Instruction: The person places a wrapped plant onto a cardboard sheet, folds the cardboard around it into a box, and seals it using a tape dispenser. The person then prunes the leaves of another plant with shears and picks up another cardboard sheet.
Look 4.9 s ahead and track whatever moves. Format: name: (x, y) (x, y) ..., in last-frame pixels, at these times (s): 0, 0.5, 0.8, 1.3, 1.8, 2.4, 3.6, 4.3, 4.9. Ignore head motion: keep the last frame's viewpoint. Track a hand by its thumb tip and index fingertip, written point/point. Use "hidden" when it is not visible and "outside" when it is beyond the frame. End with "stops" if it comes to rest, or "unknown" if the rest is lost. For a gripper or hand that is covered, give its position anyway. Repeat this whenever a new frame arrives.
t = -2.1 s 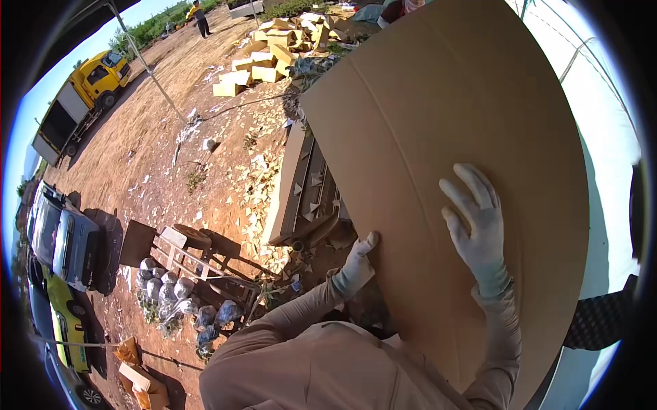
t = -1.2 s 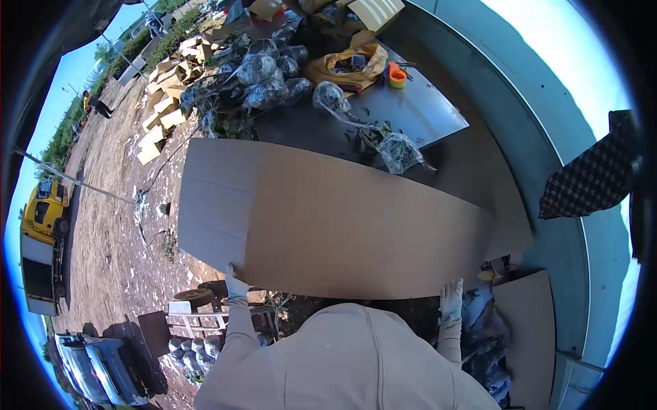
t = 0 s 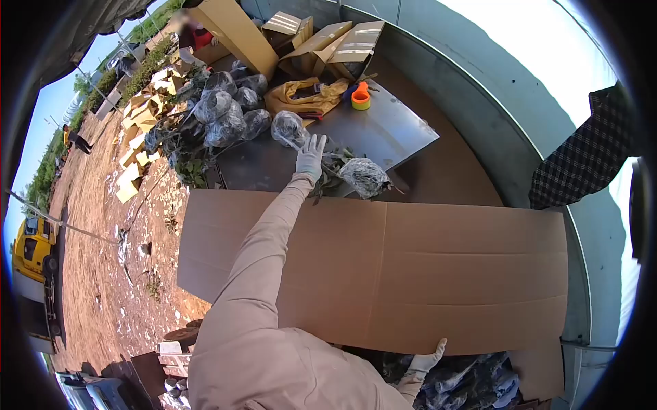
large brown cardboard sheet: (370, 272) (388, 263) (402, 209) (376, 185) (372, 171) (330, 169) (325, 160) stops
plastic-wrapped leafy plant: (326, 156) (262, 108) (187, 148) (167, 151) (350, 150) (358, 179) (299, 186) (307, 192) (307, 192)
red and black utility knife: hidden (306, 116) (306, 116) (306, 116) (306, 116) (306, 116) (295, 116) (363, 132) (445, 257)
left hand: (317, 161)/(325, 139) (268, 123)/(269, 116) (162, 154)/(165, 150) (141, 161)/(143, 161) (356, 147)/(350, 146) (237, 218)/(223, 219) (304, 189)/(289, 161) (354, 172)/(358, 153) (356, 173)/(361, 155)
right hand: (445, 342)/(440, 331) (457, 346)/(453, 332) (477, 283)/(478, 270) (495, 143)/(496, 142) (487, 124)/(492, 119) (330, 191)/(322, 179) (294, 123)/(291, 115) (362, 128)/(365, 130) (450, 227)/(444, 230)

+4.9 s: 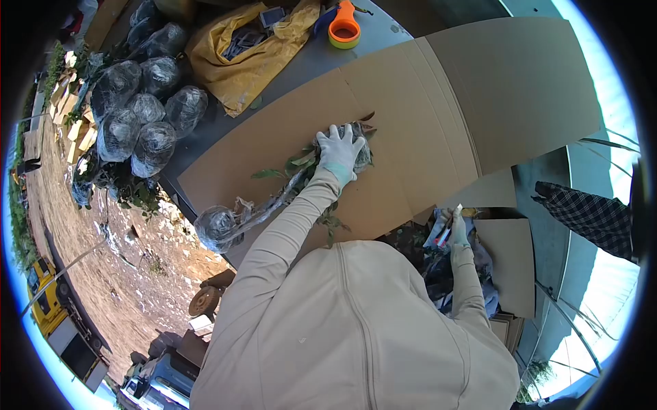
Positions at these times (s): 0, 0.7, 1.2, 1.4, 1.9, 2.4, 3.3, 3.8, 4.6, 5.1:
large brown cardboard sheet: (313, 143) (313, 143) (313, 143) (313, 143) (284, 166) (290, 167) (284, 169) stops
brown cardboard offcut: hidden (527, 115) (529, 95) (496, 80) (452, 179) stops
red and black utility knife: (445, 236) (495, 231) (524, 228) hidden hidden hidden (331, 56) (359, 55) (244, 280) (263, 296)
left hand: (352, 172)/(356, 141) (355, 179)/(359, 138) (269, 155)/(261, 141) (172, 253)/(168, 252) (249, 265)/(255, 271) (249, 267)/(255, 275) (221, 215)/(218, 214) (225, 215)/(219, 213) (246, 232)/(243, 220) (247, 227)/(251, 217)
right hand: (455, 208)/(447, 206) (578, 200)/(575, 195) (533, 200)/(533, 198) (509, 160)/(510, 160) (268, 25)/(271, 19) (252, 33)/(249, 33) (332, 46)/(334, 38) (356, 60)/(358, 51) (245, 256)/(244, 260) (252, 261)/(252, 263)

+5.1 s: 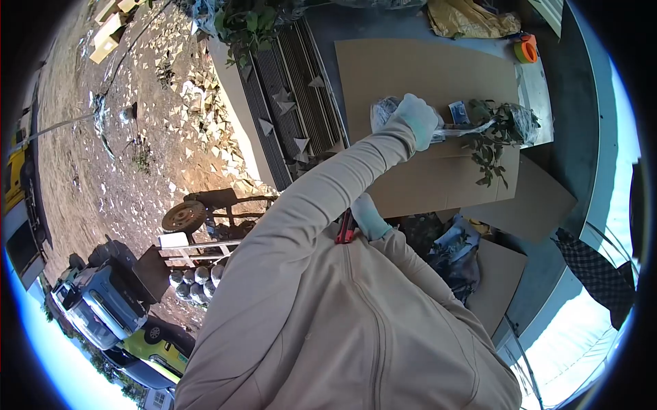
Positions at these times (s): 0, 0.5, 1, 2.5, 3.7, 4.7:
large brown cardboard sheet: (431, 113) (431, 113) (431, 113) (436, 96) stops
red and black utility knife: (346, 228) (319, 103) (335, 133) (476, 30) stops
left hand: (421, 135)/(427, 128) (421, 136)/(425, 128) (422, 136)/(421, 127) (366, 150)/(352, 150) (320, 88)/(293, 98) (316, 103)/(330, 92)
right hand: (351, 179)/(346, 182) (343, 94)/(332, 96) (353, 103)/(350, 107) (404, 148)/(401, 98) (400, 149)/(400, 103) (403, 141)/(400, 104)

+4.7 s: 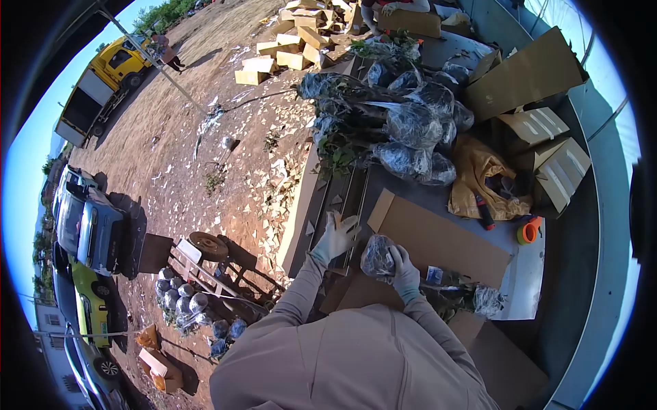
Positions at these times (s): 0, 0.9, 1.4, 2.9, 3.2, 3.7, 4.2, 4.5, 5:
large brown cardboard sheet: (426, 256) (426, 256) (426, 256) (420, 271) (430, 262) stops
orange and blue tape dispenser: (528, 231) (532, 229) (531, 233) (410, 235) (412, 240) (359, 301) (344, 290) (328, 259) (387, 213)
left hand: (343, 223)/(355, 222) (386, 249)/(385, 242) (389, 251)/(390, 243) (360, 254)/(352, 257) (383, 249)/(373, 244) (377, 273)/(374, 248) (347, 284)/(360, 264) (325, 246)/(330, 242) (415, 234)/(414, 234)
right hand: (384, 275)/(391, 246) (516, 229)/(525, 227) (521, 240)/(522, 236) (412, 232)/(405, 223) (414, 237)/(408, 228) (357, 308)/(354, 304) (347, 279)/(356, 281) (365, 247)/(368, 242) (404, 195)/(406, 181)

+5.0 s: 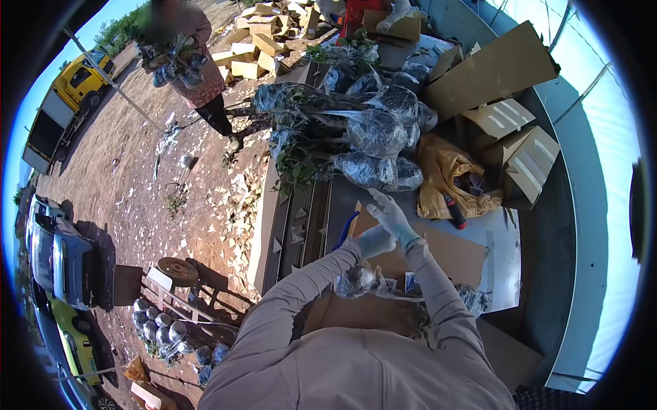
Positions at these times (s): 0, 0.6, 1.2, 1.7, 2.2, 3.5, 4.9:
plastic-wrapped leafy plant: (406, 292) (401, 290) (408, 291) (421, 296) (424, 299) (424, 299) (414, 290)
orange and blue tape dispenser: (354, 225) (383, 230) (352, 329) (503, 257) (499, 253) stops
left hand: (386, 244)/(385, 243) (368, 270)/(368, 267) (367, 266)/(367, 262) (358, 261)/(362, 249) unknown
right hand: (371, 207)/(372, 192) (397, 240)/(393, 234) (345, 335)/(342, 325) (498, 268)/(497, 260) unknown

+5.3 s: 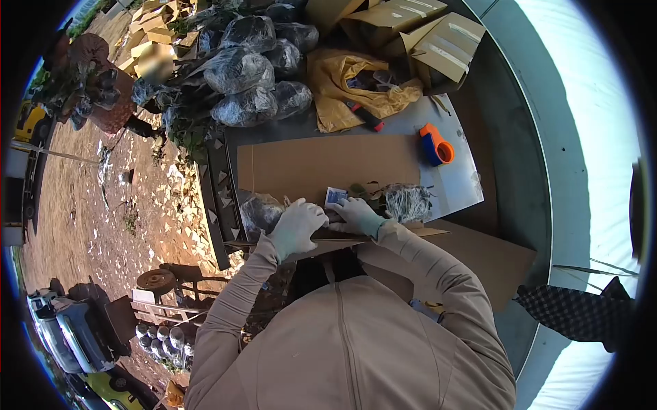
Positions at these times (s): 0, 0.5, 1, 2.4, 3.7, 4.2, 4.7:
large brown cardboard sheet: (334, 190) (329, 182) (347, 208) (366, 216) (379, 214) (375, 214) (367, 220)
plastic-wrapped leafy plant: (339, 213) (336, 230) stops
orange and blue tape dispenser: (436, 146) (436, 146) (436, 146) (426, 180) (410, 248) (451, 270) (381, 152)
left hand: (313, 246)/(323, 221) (347, 238)/(344, 209) (346, 236)/(339, 212) (414, 228)/(407, 218) (414, 225)/(411, 211) (383, 191)/(374, 190) (291, 231)/(288, 216)
right hand: (332, 228)/(328, 205) (368, 151)/(369, 134) (392, 225)/(385, 202) (430, 168)/(420, 164) (408, 260)/(413, 242) (452, 268)/(460, 252) (387, 166)/(378, 150)

